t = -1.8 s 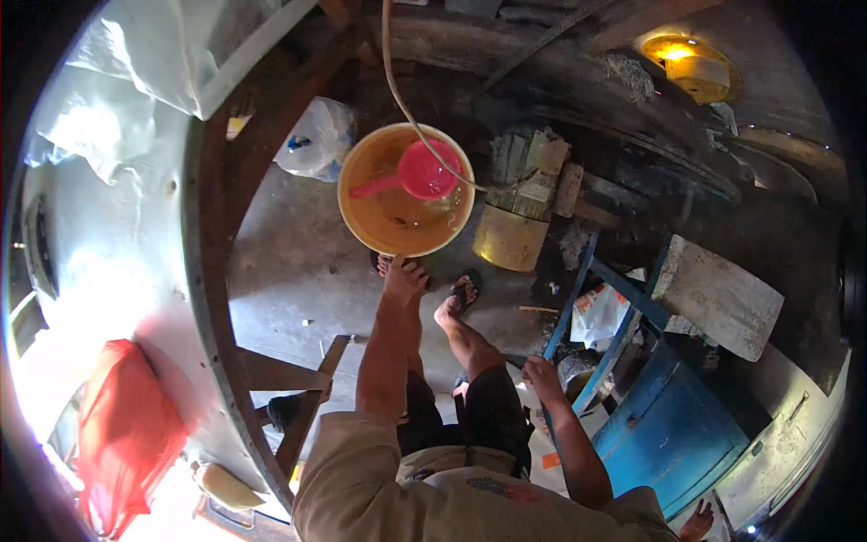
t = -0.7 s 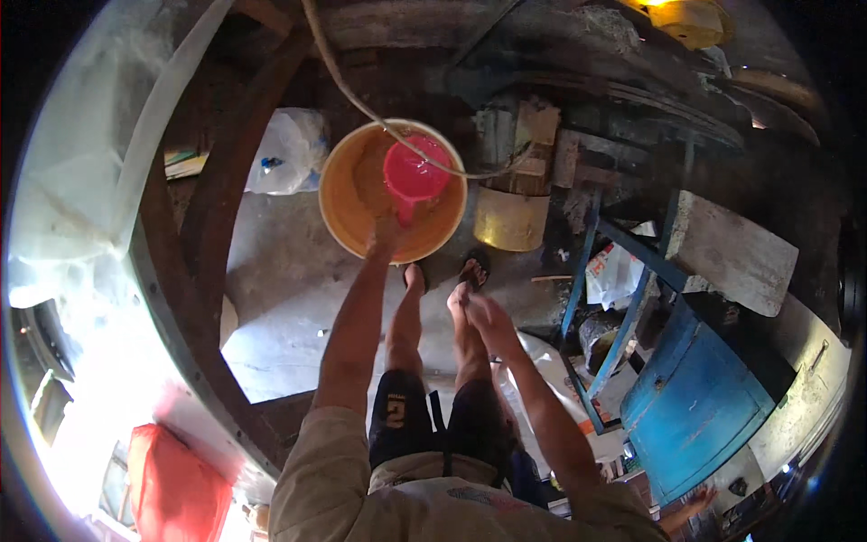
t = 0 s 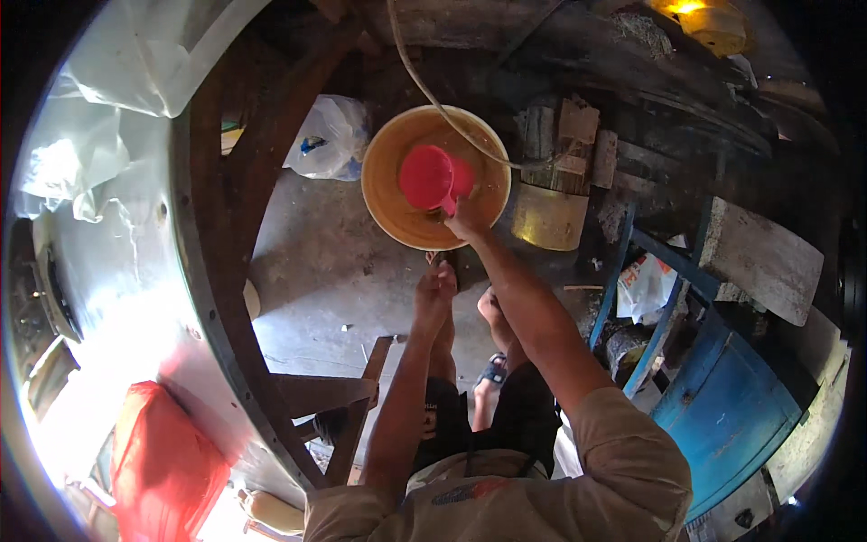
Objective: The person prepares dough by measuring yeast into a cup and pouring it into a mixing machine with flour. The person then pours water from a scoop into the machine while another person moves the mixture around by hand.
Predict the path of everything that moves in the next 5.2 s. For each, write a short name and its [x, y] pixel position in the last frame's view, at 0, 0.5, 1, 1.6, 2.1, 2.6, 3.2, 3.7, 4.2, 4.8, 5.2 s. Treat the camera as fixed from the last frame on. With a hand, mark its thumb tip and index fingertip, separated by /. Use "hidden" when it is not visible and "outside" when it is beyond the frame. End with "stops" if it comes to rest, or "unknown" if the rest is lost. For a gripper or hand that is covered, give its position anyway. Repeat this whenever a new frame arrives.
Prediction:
pink plastic water scoop: [433, 179] [415, 182] [423, 203] [527, 303] [663, 404] [687, 451] [703, 471] [710, 480] [730, 467] [733, 458] [734, 469]
left hand: [451, 279]/[450, 267] [407, 337]/[403, 332] [406, 329]/[407, 325] [404, 271]/[406, 279] [421, 243]/[420, 243] [543, 268]/[537, 269] [592, 271]/[583, 264] [786, 292]/[776, 288] [822, 375]/[820, 350] [815, 365]/[813, 345] [818, 365]/[814, 343]
right hand: [447, 213]/[452, 201] [454, 222]/[455, 201] [468, 252]/[472, 226] [531, 385]/[547, 357] [603, 459]/[623, 439] [627, 491]/[635, 479] [642, 510]/[652, 495] [658, 512]/[664, 499] [685, 499]/[684, 489] [690, 493]/[688, 488] [696, 502]/[694, 495]

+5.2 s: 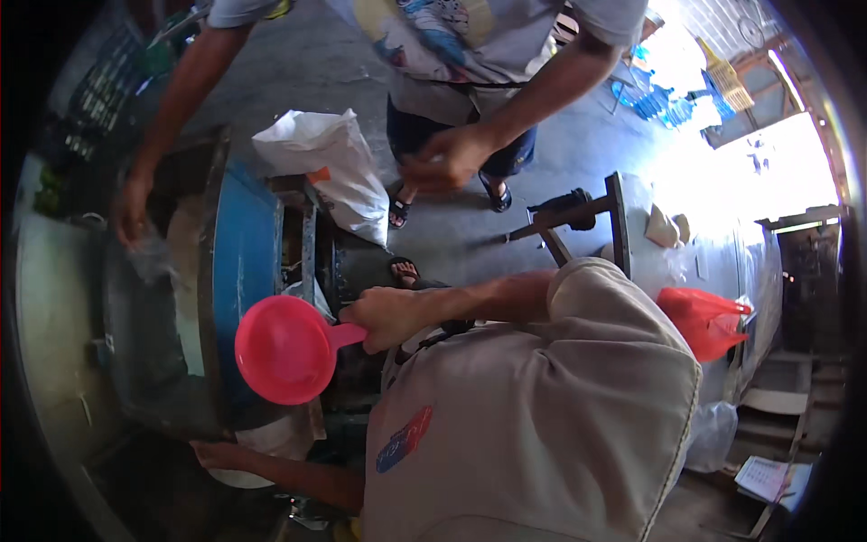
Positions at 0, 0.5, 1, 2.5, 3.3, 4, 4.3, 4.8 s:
pink plastic water scoop: [287, 350] [273, 324] [193, 245] [150, 234] [112, 329] [370, 468] [496, 405] [508, 404]
left hand: [190, 440]/[196, 436] [195, 442]/[198, 442] [199, 442]/[204, 443] [197, 441]/[202, 441] [248, 465]/[247, 457] [527, 361]/[524, 355] [552, 341]/[547, 335] [562, 320]/[558, 318]
right hand: [373, 346]/[358, 331] [359, 328]/[347, 310] [281, 245]/[274, 231] [161, 218]/[165, 211] [149, 281]/[137, 277] [400, 424]/[386, 426] [489, 378]/[479, 385] [506, 391]/[500, 393]

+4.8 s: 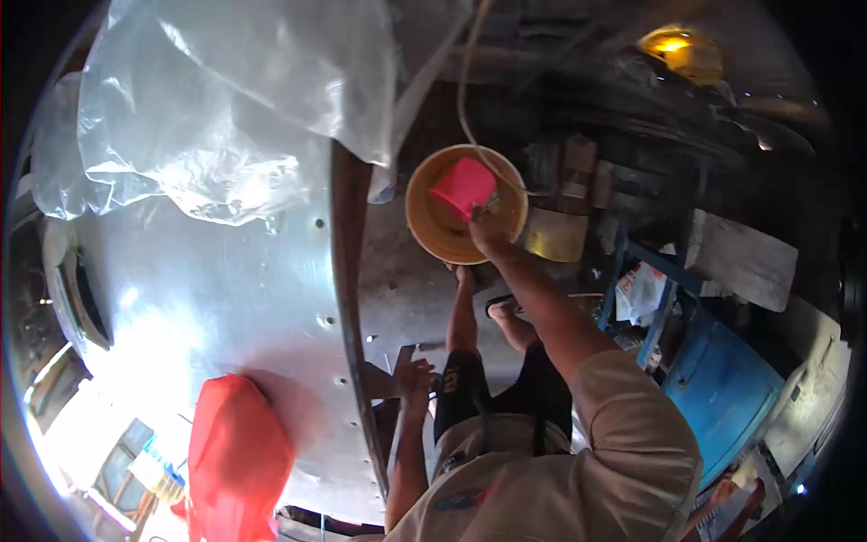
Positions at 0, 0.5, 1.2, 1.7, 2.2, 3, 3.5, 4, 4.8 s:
pink plastic water scoop: [463, 187] [450, 204] [442, 205] [436, 202] [450, 207] [596, 280] [779, 414] [784, 462] [736, 462]
left hand: [425, 372]/[424, 362] [418, 386]/[417, 379] [418, 386]/[416, 381] [429, 389]/[425, 381] [421, 384]/[420, 380] [427, 309]/[414, 296] [476, 244]/[478, 238] [560, 244]/[550, 248] [571, 242]/[559, 243]
right hand: [472, 216]/[477, 209] [456, 219]/[458, 221] [456, 221]/[462, 216] [472, 227]/[469, 214] [492, 236]/[487, 218] [594, 356]/[606, 334] [731, 464]/[741, 447] [759, 484]/[756, 485] [728, 477]/[721, 480]

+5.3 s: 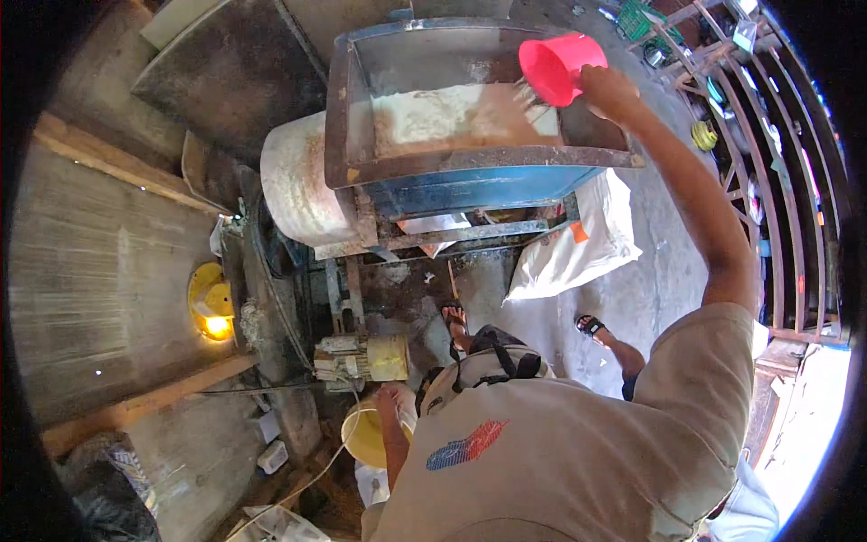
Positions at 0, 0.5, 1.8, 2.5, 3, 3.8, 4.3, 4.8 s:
pink plastic water scoop: [561, 68] [538, 22] [375, 421] [387, 407] [389, 419] [385, 443] [362, 443] [377, 207]
left hand: [383, 387]/[388, 386] [395, 414]/[401, 411] [422, 532]/outside [417, 540]/outside [416, 538]/outside [418, 534]/outside [417, 536]/outside outside
right hand: [590, 88]/[591, 83] [601, 76]/[597, 64] [390, 421]/[385, 411] [397, 408]/[392, 400] [403, 406]/[397, 405] [405, 423]/[395, 423] [410, 424]/[396, 419] [505, 265]/[482, 239]

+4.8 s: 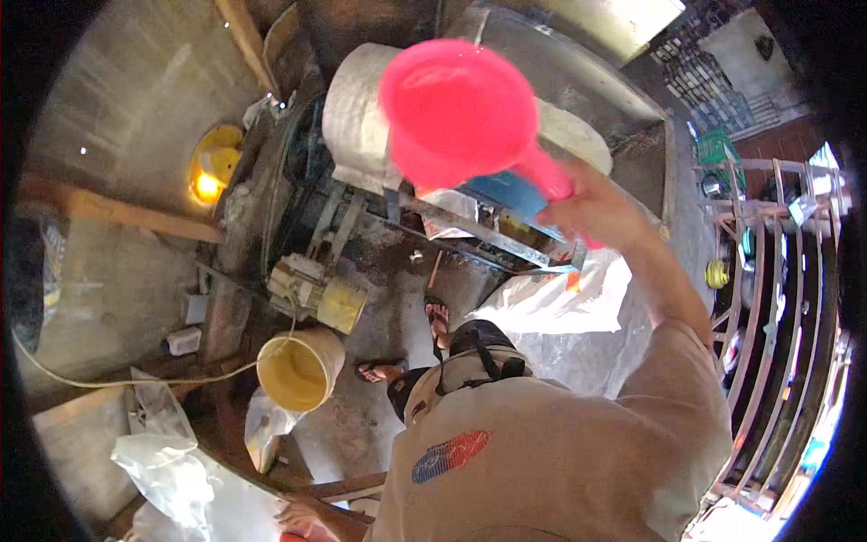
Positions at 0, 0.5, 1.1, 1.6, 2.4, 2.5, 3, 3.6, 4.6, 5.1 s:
pink plastic water scoop: [459, 115] [602, 101] [603, 122] [643, 71] [292, 372] [293, 365] [316, 357] [297, 376] [278, 376] [340, 201]
left hand: [281, 494]/[267, 511] [280, 489]/[265, 504] [280, 494]/[265, 506] [288, 501]/[271, 508] [295, 489]/[275, 508] [295, 490]/[273, 508] [305, 496]/[275, 513] [305, 494]/[274, 512] [297, 486]/[271, 507] [292, 488]/[269, 505]
right hand: [540, 222]/[527, 194] [630, 122]/[635, 133] [617, 136]/[624, 140] [660, 128]/[658, 106] [323, 376]/[319, 365] [312, 369]/[310, 358] [325, 360]/[328, 351] [316, 371]/[311, 365] [325, 362]/[314, 360] [440, 266]/[437, 246]

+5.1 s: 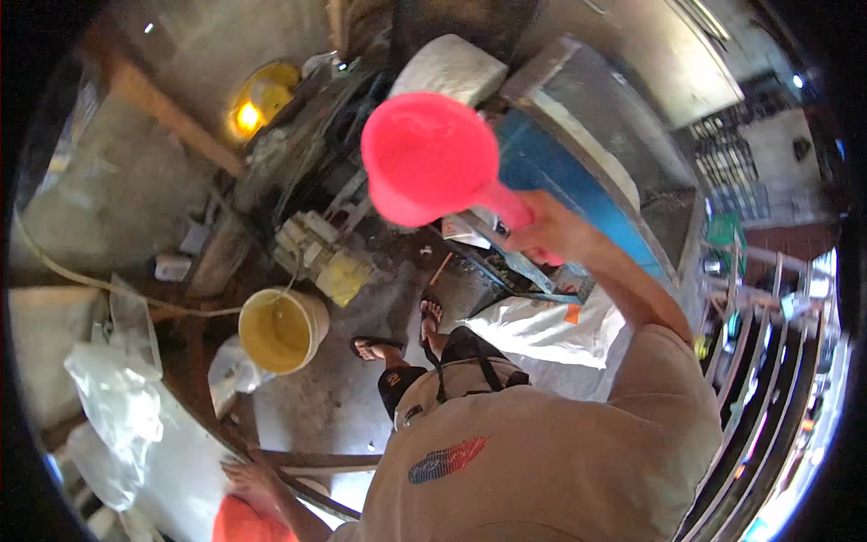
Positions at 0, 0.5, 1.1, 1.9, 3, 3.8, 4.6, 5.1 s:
pink plastic water scoop: [429, 159] [653, 124] [644, 171] [695, 113] [283, 319] [287, 329] [269, 340] [272, 329]
left hand: [249, 448]/[220, 461] [231, 454]/[214, 459] [236, 446]/[216, 452] [250, 452]/[223, 462] [256, 454]/[227, 468] [258, 457]/[229, 473] [254, 451]/[223, 467] [253, 450]/[224, 463]
right hand: [507, 248]/[507, 230] [672, 155]/[672, 168] [653, 180]/[660, 193] [676, 181]/[687, 164] [302, 330]/[301, 321] [303, 330]/[306, 321] [300, 335]/[295, 329] [321, 326]/[310, 314]

